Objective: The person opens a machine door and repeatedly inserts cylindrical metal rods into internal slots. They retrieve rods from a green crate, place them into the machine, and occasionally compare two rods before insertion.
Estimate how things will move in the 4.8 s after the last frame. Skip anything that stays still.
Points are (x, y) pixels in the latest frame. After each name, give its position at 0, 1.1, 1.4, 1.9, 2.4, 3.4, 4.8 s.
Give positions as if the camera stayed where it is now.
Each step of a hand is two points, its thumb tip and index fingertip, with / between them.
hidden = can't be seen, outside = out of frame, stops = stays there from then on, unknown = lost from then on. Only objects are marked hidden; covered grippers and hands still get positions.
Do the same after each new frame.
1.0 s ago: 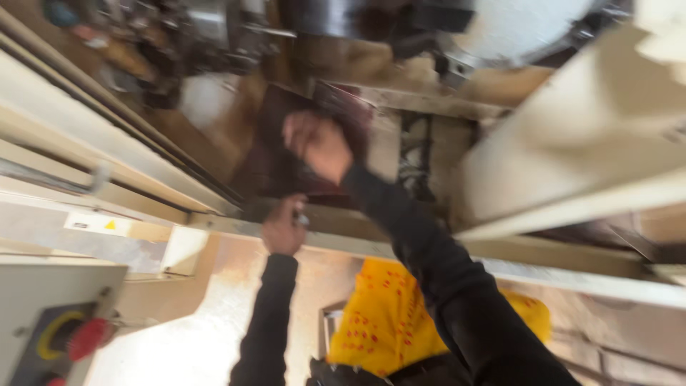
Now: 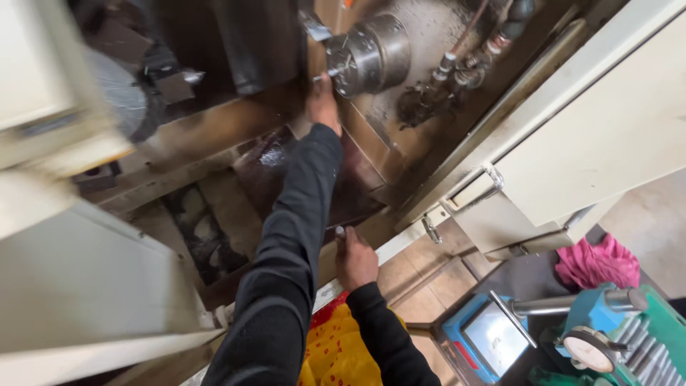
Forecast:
short shiny metal rod: (340, 233) (315, 273) (315, 276) (314, 279) (306, 281) (314, 276) (325, 254)
left hand: (323, 63)/(326, 62) (311, 284)/(308, 274) (315, 286)/(310, 273) (313, 292)/(308, 276) (306, 289)/(303, 277) (313, 286)/(309, 275) (322, 260)/(320, 248)
right hand: (340, 237)/(345, 230) (303, 99)/(273, 83) (314, 91)/(285, 80) (360, 87)/(327, 75) unknown

